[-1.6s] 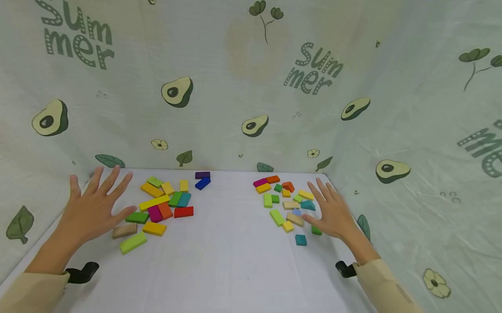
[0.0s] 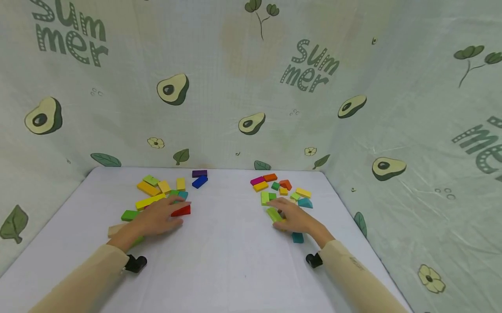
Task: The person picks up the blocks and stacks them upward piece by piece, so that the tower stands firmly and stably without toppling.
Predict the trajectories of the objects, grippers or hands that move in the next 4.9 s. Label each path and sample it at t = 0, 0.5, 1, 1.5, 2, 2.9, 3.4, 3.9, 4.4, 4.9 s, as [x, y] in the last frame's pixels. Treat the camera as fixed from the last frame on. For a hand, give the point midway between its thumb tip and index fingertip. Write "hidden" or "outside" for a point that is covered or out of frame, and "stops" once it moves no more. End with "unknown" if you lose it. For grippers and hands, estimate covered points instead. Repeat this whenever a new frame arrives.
red rectangular block: [182, 211] [184, 216] [186, 216] [187, 219] [196, 223] [211, 224] stops
lime green rectangular block: [275, 215] [273, 216] [273, 215] [271, 215] [258, 219] [234, 222] [228, 224] [225, 225] stops
left hand: [185, 215] [185, 221] [187, 220] [189, 223] [198, 226] [214, 228] [215, 228] stops
right hand: [271, 217] [273, 219] [273, 219] [270, 218] [257, 221] [232, 224] [225, 227] [224, 227] [222, 227] [230, 221]

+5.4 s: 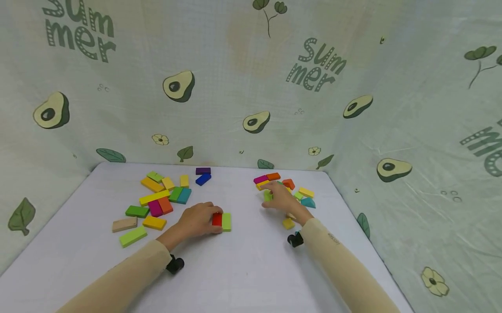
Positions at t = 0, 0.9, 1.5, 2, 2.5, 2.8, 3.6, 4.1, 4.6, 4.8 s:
lime green rectangular block: [267, 197] [267, 199] [259, 210] [244, 219] [237, 221] stops
right hand: [262, 198] [267, 200] [257, 212] [242, 223] [235, 225] [233, 225] [229, 225] [231, 224] [272, 217] [287, 216]

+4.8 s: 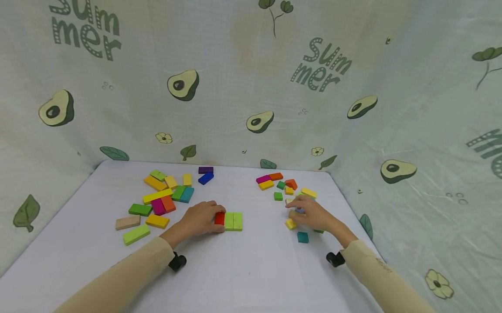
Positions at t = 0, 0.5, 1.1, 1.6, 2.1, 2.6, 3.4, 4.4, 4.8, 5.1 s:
plain wooden block: [295, 217] [295, 217] [296, 219] [296, 216] [266, 219] [249, 221] stops
right hand: [290, 216] [298, 220] [296, 224] [295, 218] [265, 221] [247, 224] [241, 224] [258, 204] [265, 190] [265, 189]

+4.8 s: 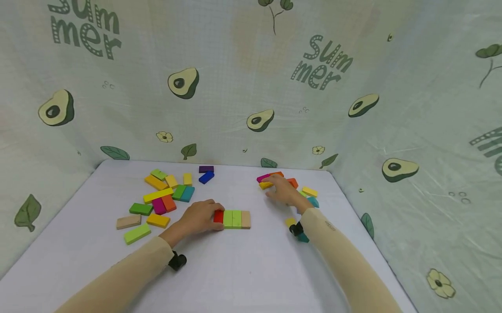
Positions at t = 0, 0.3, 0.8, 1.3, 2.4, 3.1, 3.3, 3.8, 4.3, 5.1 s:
golden yellow rectangular block: [265, 184] [265, 184] [265, 186] [263, 190] [235, 201] [228, 204] stops
right hand: [266, 189] [266, 188] [267, 189] [265, 192] [235, 203] [228, 206] [227, 207] [225, 208] [225, 208] [263, 202]

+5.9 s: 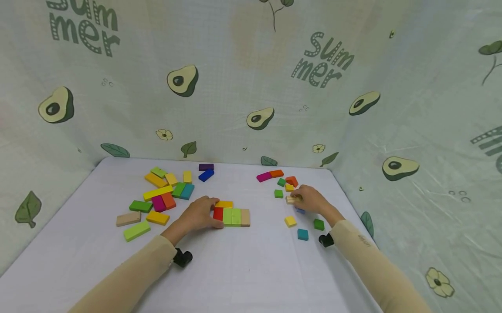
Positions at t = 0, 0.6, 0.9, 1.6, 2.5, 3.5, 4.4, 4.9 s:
plain wooden block: [293, 199] [289, 199] [273, 198] [245, 202] [239, 204] stops
right hand: [294, 203] [289, 201] [273, 201] [244, 204] [237, 208] [240, 218] stops

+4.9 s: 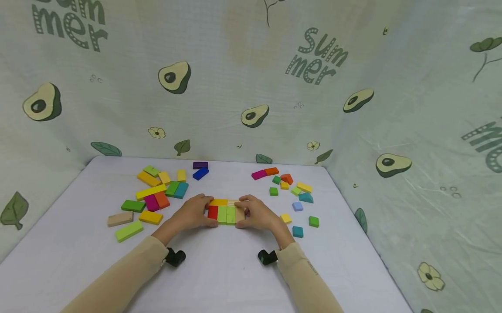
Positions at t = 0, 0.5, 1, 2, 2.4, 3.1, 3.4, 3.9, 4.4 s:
golden yellow rectangular block: [151, 217] [151, 217] [151, 217] [185, 226] [208, 228] [224, 231] [228, 230] [233, 228] [235, 229]
left hand: [215, 214] [205, 213] [160, 224] [185, 231] [208, 233] [223, 237] [226, 235] [231, 232] [233, 232]

